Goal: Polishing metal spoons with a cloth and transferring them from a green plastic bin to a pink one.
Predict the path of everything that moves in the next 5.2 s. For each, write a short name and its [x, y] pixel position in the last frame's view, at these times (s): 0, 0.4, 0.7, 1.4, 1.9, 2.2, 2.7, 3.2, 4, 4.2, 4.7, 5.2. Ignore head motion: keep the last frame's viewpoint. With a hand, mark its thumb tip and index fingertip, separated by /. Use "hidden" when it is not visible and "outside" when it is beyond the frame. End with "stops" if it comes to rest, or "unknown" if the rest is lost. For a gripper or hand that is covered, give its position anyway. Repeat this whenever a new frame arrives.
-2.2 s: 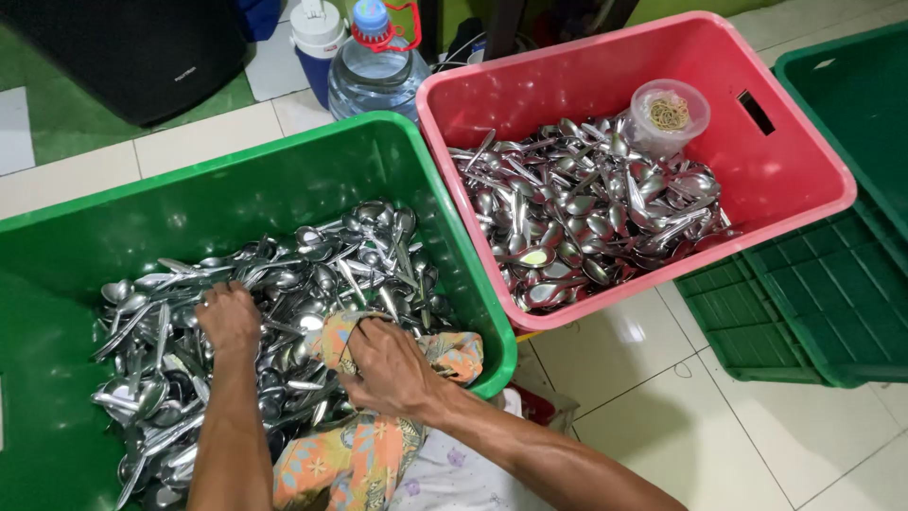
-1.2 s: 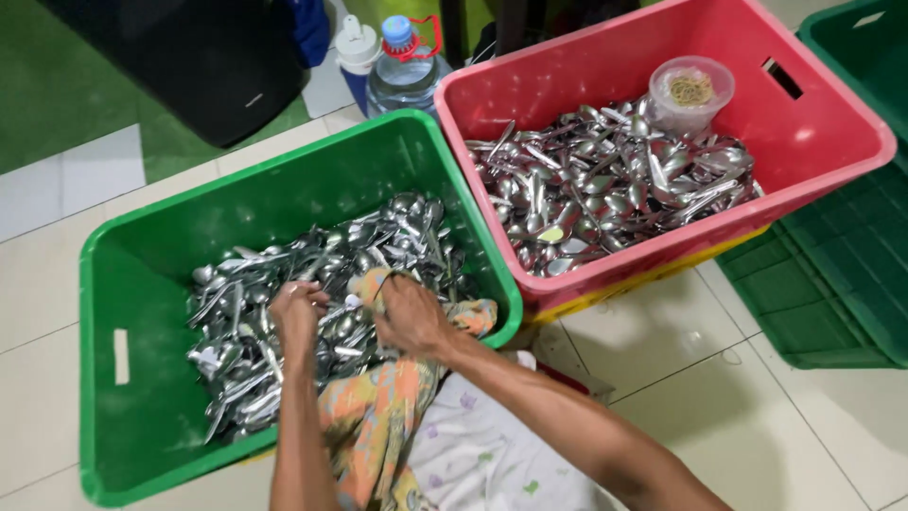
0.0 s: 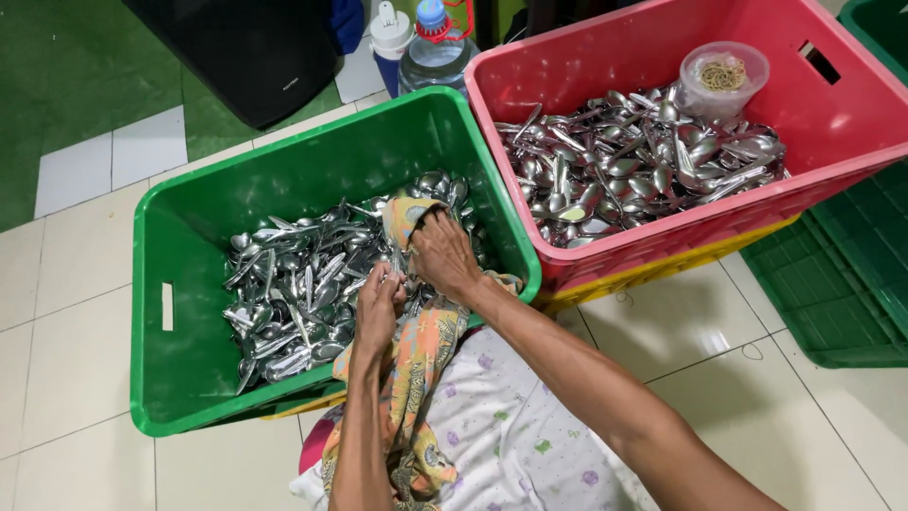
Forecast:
right hand: [420, 253]/[423, 246] [425, 235]/[439, 230] [419, 244]/[423, 238] [426, 242]/[416, 209] [421, 255]/[408, 241] [423, 260]/[416, 244] [414, 253]/[413, 250] [394, 258]/[406, 244] [412, 240]/[420, 226] [404, 253]/[409, 246] [414, 231]/[422, 218] [412, 220]/[421, 225]

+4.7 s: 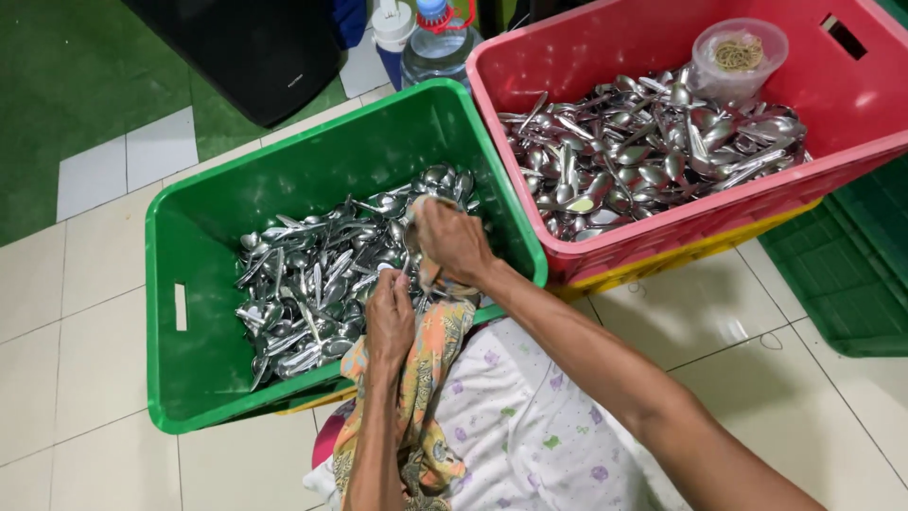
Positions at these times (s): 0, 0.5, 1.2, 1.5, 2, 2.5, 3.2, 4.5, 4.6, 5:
small bunch of metal spoons: [406, 264] [412, 265] [403, 235] [434, 232] [430, 239] [422, 239] [323, 217] [386, 261] [393, 247] [401, 245]
left hand: [401, 278]/[409, 282] [403, 275]/[420, 285] [403, 261]/[412, 284] [420, 291]/[422, 259] [392, 264]/[410, 286] [414, 278]/[407, 303] [269, 229]/[273, 227] [363, 276]/[385, 266] [378, 277]/[384, 270] [397, 281]/[403, 283]
right hand: [419, 229]/[427, 216] [417, 219]/[426, 223] [402, 239]/[407, 249] [419, 216]/[431, 232] [420, 225]/[424, 239] [421, 232]/[424, 242] [431, 204]/[433, 221] [426, 213]/[427, 225] [415, 217]/[417, 229] [398, 241]/[409, 253]

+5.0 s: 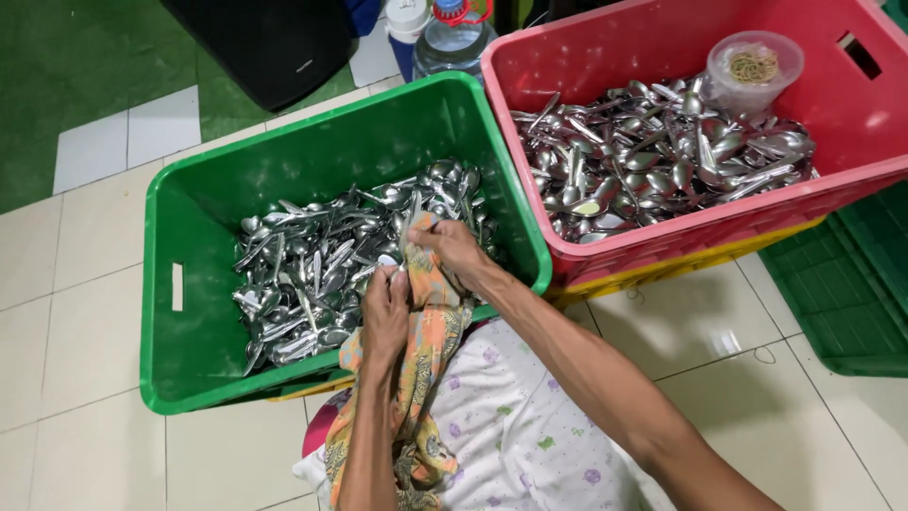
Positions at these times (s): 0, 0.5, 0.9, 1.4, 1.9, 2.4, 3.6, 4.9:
orange patterned cloth: [431, 329] [438, 332] [442, 330] [434, 327] [431, 342] stops
small bunch of metal spoons: [407, 238] [404, 246] [443, 219] [416, 210] [371, 237] [381, 265] [354, 250] [531, 156]
left hand: [402, 275]/[407, 278] [400, 265]/[402, 244] [436, 276]/[443, 285] [383, 260]/[385, 251] [378, 242]/[383, 229] [349, 255]/[370, 232] [372, 250]/[382, 235] [460, 145]/[444, 128]
right hand: [404, 235]/[415, 247] [394, 250]/[416, 278] [434, 224]/[434, 234] [425, 242]/[436, 246] [396, 256]/[411, 258] [402, 281]/[398, 282] [417, 257]/[419, 253] [429, 257]/[433, 243]

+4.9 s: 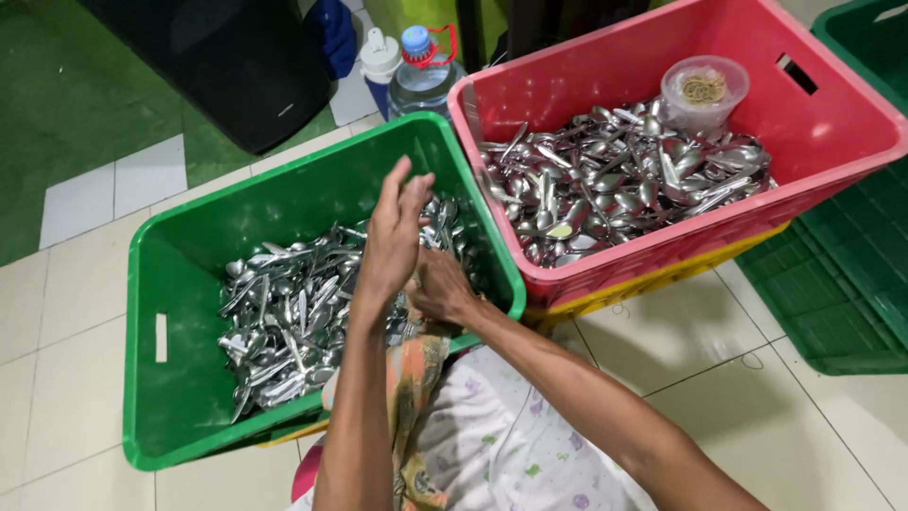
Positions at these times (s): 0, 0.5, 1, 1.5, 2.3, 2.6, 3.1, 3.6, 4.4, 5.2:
orange patterned cloth: [413, 369] [414, 355] [411, 357] [408, 345] [417, 334] [422, 335] [423, 341] [418, 361] stops
left hand: [419, 178]/[407, 161] [389, 276]/[400, 279] [406, 253]/[378, 249] [352, 255]/[366, 277] [320, 244]/[324, 236] [393, 261]/[403, 264] [369, 264]/[374, 267] [398, 324]/[395, 322] [289, 349]/[280, 355] [290, 349]/[285, 349]
right hand: [407, 284]/[410, 269] [413, 254]/[402, 256] [387, 243]/[369, 265] [399, 266]/[413, 268] [434, 201]/[410, 204] [429, 206]/[416, 205] [431, 230]/[441, 246] [425, 259]/[428, 246] [413, 261]/[424, 250] [419, 266]/[427, 255]

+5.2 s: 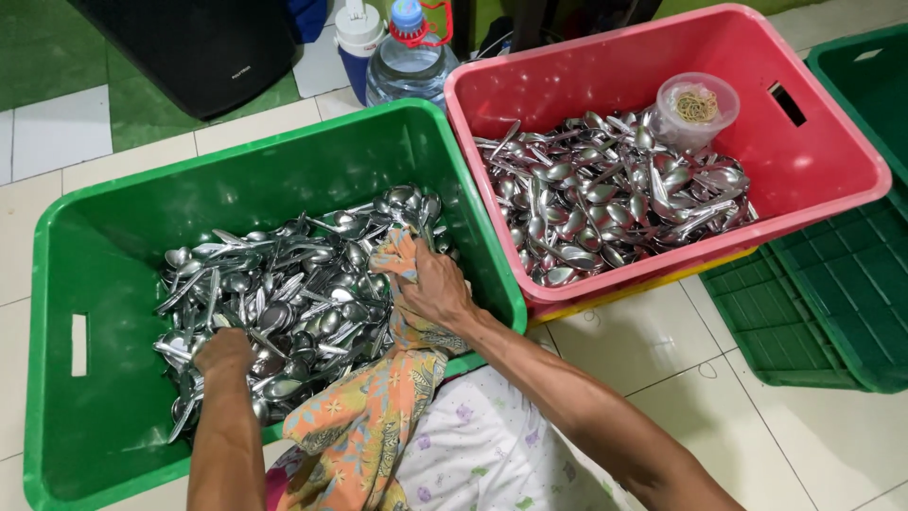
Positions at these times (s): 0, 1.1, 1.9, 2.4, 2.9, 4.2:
small bunch of metal spoons: [227, 335] [372, 289] [369, 295] [385, 280] [370, 278] [333, 273]
left hand: [238, 350]/[230, 350] [361, 309]/[371, 304] [368, 309]/[381, 313] [378, 303]/[391, 313] [431, 324]/[420, 294] [372, 291]/[354, 275]
right hand: [402, 274]/[411, 263] [411, 256]/[429, 239] [389, 286]/[388, 266] [398, 233]/[397, 235] [388, 233]/[397, 244] [387, 279]/[401, 290]

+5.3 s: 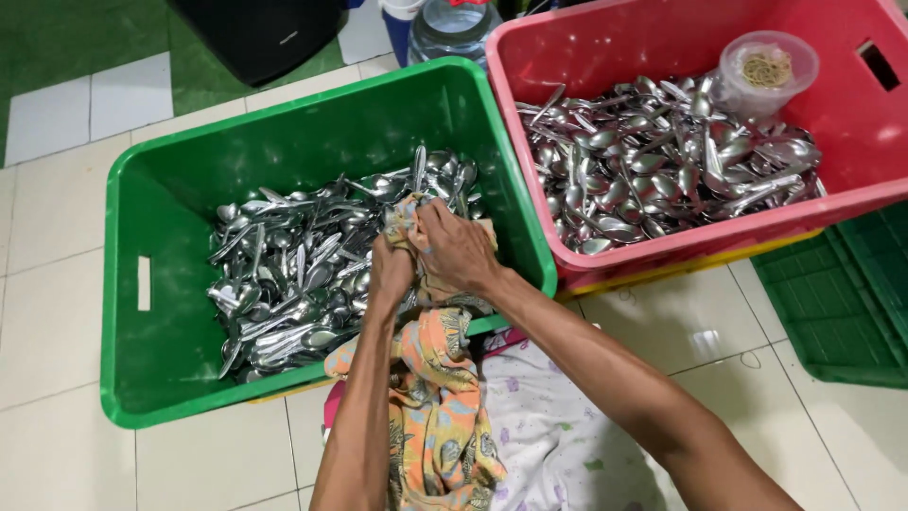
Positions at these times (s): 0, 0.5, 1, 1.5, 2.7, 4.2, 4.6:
orange patterned cloth: [437, 341] [443, 316] [440, 335] [449, 307] [453, 320] stops
small bunch of metal spoons: [417, 192] [415, 208] [393, 232] [407, 198] [441, 214] [441, 211] [440, 205]
left hand: [410, 235]/[421, 249] [407, 244]/[417, 232] [402, 243]/[406, 242] [401, 227]/[417, 235] [422, 308]/[421, 293] [523, 471]/[532, 493] [449, 252]/[431, 259]
right hand: [415, 239]/[423, 223] [464, 171]/[476, 162] [440, 210]/[434, 198] [476, 164]/[477, 155] [445, 188]/[446, 190] [434, 182]/[440, 189] [442, 177]/[448, 184]

